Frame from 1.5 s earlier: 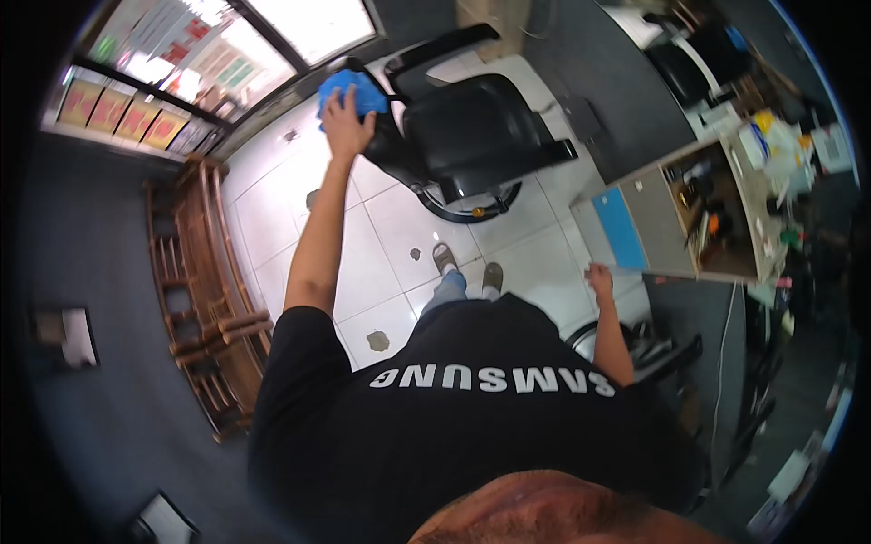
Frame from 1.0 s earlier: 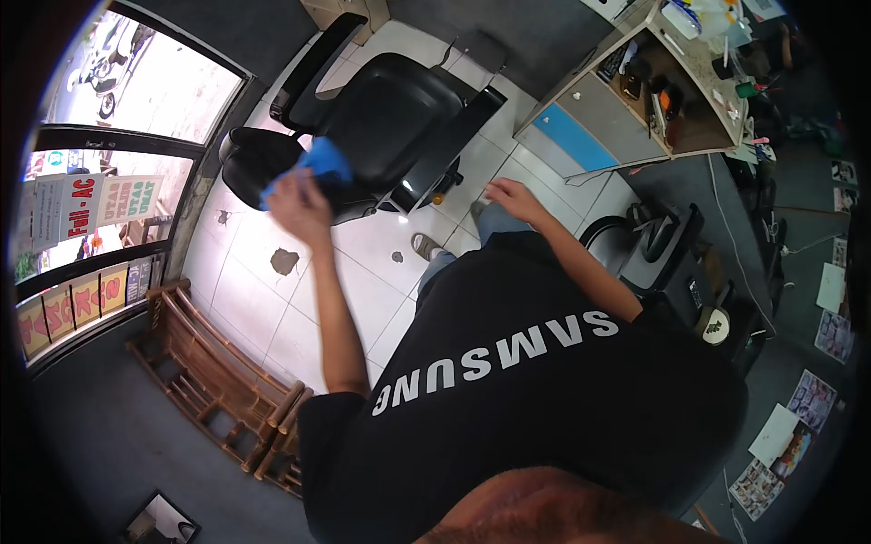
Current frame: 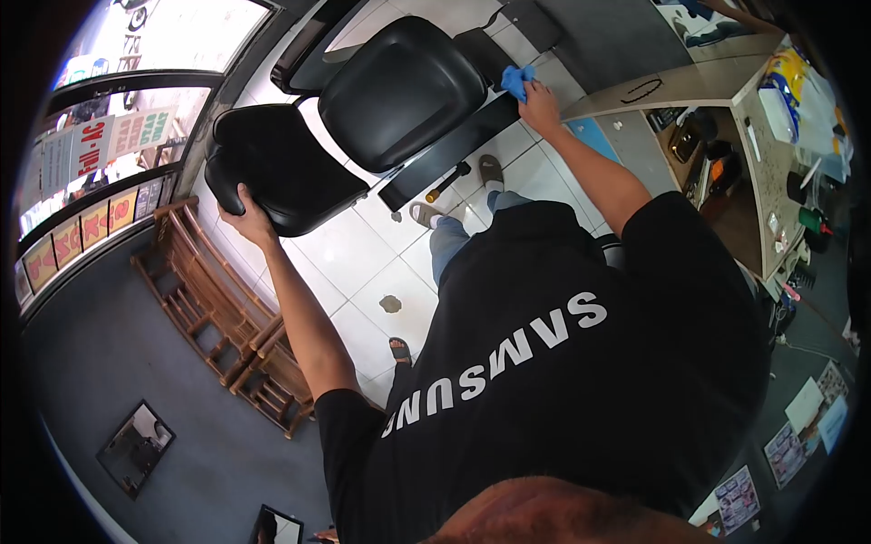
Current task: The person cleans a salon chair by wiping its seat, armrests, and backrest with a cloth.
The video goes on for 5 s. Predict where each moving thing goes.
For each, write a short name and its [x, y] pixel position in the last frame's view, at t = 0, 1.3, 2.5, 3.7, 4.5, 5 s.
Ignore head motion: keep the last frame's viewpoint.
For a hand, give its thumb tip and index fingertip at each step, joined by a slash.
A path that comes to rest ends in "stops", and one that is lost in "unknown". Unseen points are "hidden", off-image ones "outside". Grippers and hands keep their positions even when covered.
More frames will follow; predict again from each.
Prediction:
blue cleaning cloth: [517, 82] [448, 195] [522, 114] [492, 110] [496, 101] [278, 182]
left hand: [241, 183]/[221, 200] [253, 203]/[238, 220] [499, 239]/[510, 213] [449, 253]/[454, 251] [278, 263]/[273, 266] [221, 215]/[225, 203]
right hand: [517, 110]/[514, 87] [438, 180]/[449, 182] [531, 136]/[524, 119] [467, 140]/[454, 117] [471, 123]/[471, 98] [274, 193]/[286, 183]

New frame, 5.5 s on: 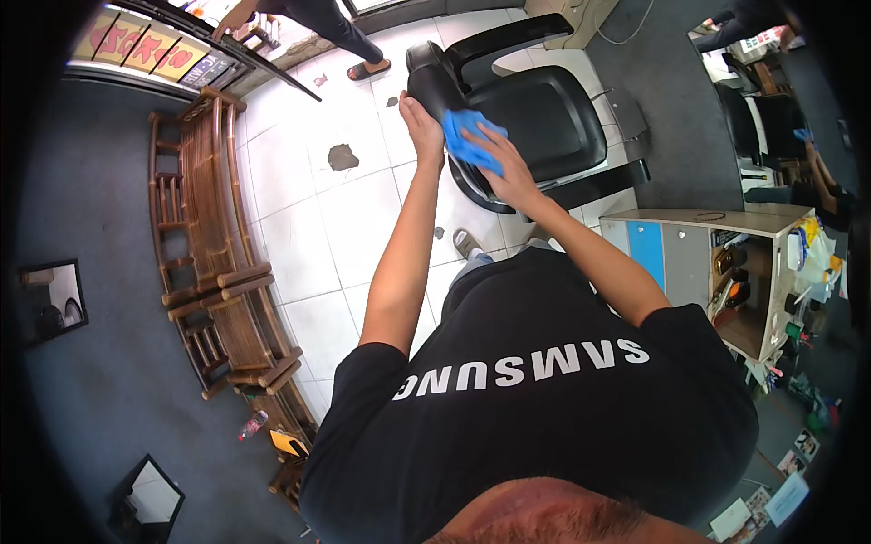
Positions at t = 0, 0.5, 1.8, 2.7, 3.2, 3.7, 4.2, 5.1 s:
blue cleaning cloth: [471, 139] [474, 72] [543, 205] [509, 169] [465, 67] [442, 34] [464, 71] [480, 144]
left hand: [409, 97]/[406, 92] [431, 101]/[409, 100] [424, 92]/[397, 90] [445, 60]/[419, 62] [449, 57]/[421, 58] [436, 58]/[415, 60] stops
right hand: [480, 164]/[467, 137] [469, 69]/[467, 89] [563, 183]/[546, 186] [498, 160]/[495, 170] [460, 73]/[462, 75] [433, 58]/[431, 42] [463, 69]/[454, 77] [476, 142]/[479, 162]

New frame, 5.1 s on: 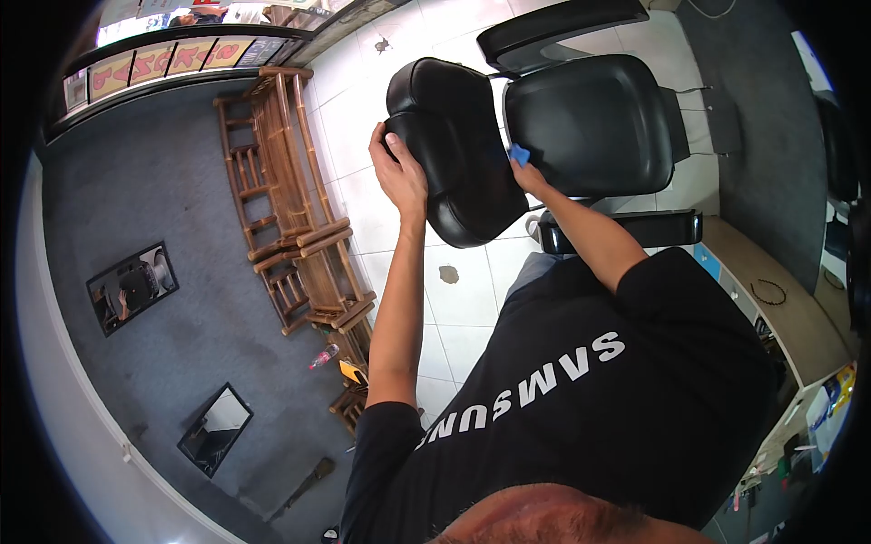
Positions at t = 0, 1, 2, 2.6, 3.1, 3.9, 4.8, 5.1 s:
blue cleaning cloth: [519, 155] [491, 179] [612, 282] [580, 215] [702, 210] [706, 209] [580, 197] [527, 159]
left hand: [391, 135]/[383, 125] [379, 134]/[378, 122] [398, 129]/[383, 113] [414, 122]/[383, 106] [412, 122]/[382, 110] stops
right hand: [511, 156]/[519, 172] [485, 207]/[485, 200] [645, 282]/[638, 270] [543, 234]/[549, 227] [662, 202]/[666, 198] [662, 192]/[667, 193] [539, 209]/[545, 207] [537, 126]/[529, 138]

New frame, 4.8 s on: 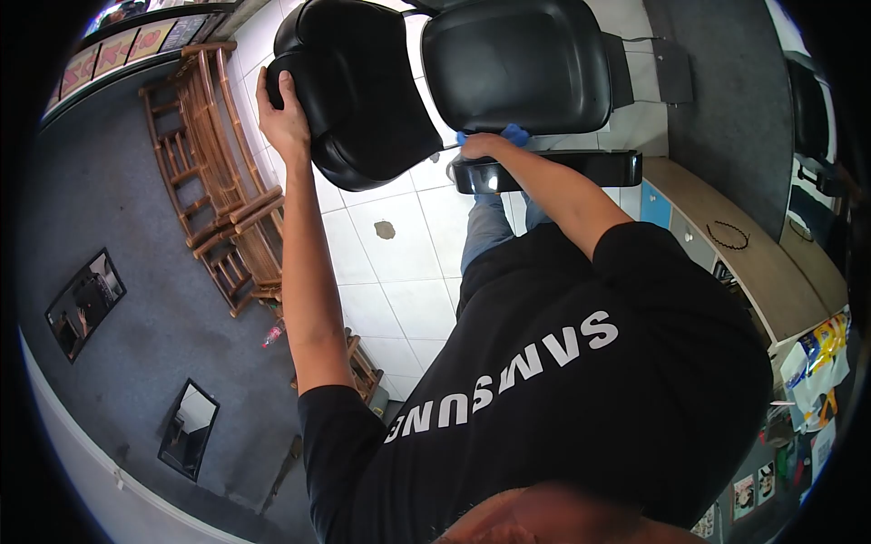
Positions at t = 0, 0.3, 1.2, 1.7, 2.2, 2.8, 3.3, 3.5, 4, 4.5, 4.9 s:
blue cleaning cloth: [506, 136] [431, 95] [363, 72] [285, 49] outside outside [434, 69] [425, 20] [432, 83] [280, 102] [394, 183]
left hand: [288, 71]/[264, 68] [286, 71]/[264, 70] [282, 72]/[261, 69] [271, 86]/[243, 86] [271, 75]/[249, 74] [271, 75]/[251, 71] [275, 71]/[258, 70] [277, 72]/[261, 73] [273, 76]/[258, 72] [230, 106]/[251, 79] [292, 152]/[305, 141]
right hand: [460, 151]/[469, 149] [439, 57]/[433, 72] [348, 101]/[359, 72] [282, 87]/[289, 67] outside outside/[407, 17] [421, 46]/[433, 55] [415, 18]/[423, 33] [423, 66]/[421, 76] [293, 138]/[286, 100] [405, 206]/[402, 184]

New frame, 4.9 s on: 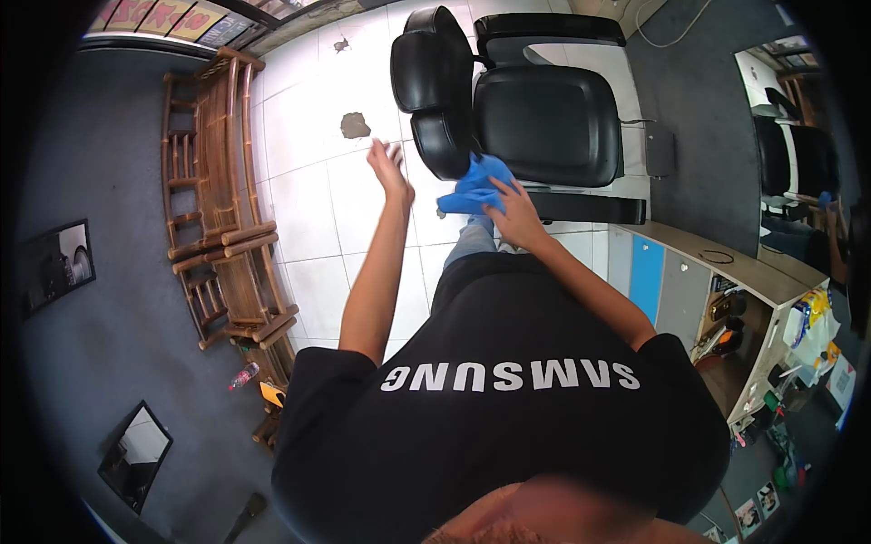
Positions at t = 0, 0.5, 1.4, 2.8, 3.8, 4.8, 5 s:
blue cleaning cloth: [476, 188] [505, 100] [454, 220] [423, 98] [549, 224] [551, 364] [576, 352]
left hand: [374, 141]/[378, 141] [409, 283]/[392, 279] [343, 286]/[338, 286] [438, 48]/[412, 22] [438, 49]/[407, 30] [562, 360]/[562, 344] [579, 359]/[571, 346]
right hand: [485, 209]/[482, 190] [504, 117]/[498, 115] [441, 216]/[459, 212] [422, 146]/[412, 137] [526, 230]/[534, 223] [573, 355]/[564, 346] [601, 372]/[597, 368]

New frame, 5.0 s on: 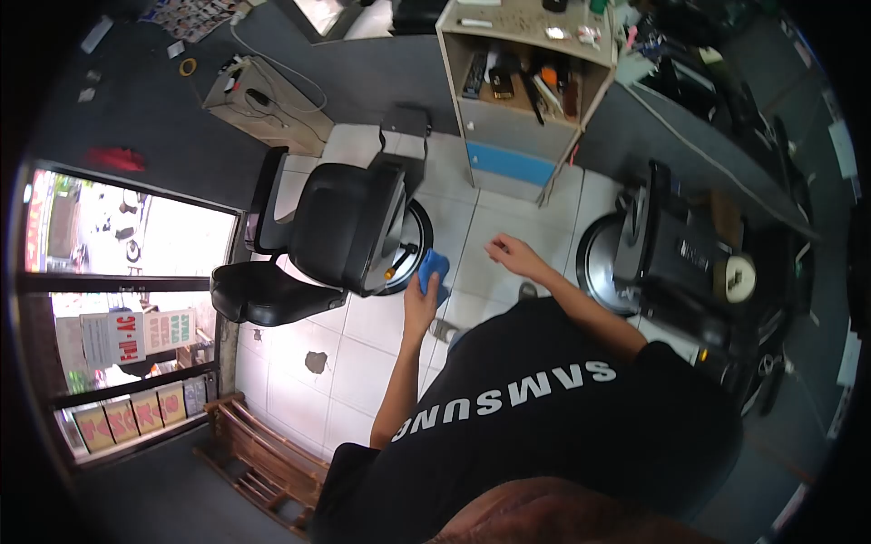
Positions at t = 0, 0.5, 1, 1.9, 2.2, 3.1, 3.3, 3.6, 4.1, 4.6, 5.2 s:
blue cleaning cloth: [434, 273] [463, 232] [432, 200] [389, 169] [375, 172] [426, 179] [367, 160] [354, 236] [365, 173] [355, 230] [355, 230]
left hand: [436, 273]/[433, 276] [450, 222]/[452, 223] [424, 197]/[423, 200] [253, 307]/[245, 325] [246, 292]/[241, 321] stops
right hand: [486, 247]/[491, 250] [484, 205]/[485, 213] [424, 176]/[424, 190] [400, 172]/[391, 168] [378, 171]/[380, 163] [415, 154]/[415, 167] [364, 160]/[380, 165] [341, 259]/[348, 254] [366, 179]/[376, 173] [377, 235]/[362, 237] [353, 258]/[342, 253]

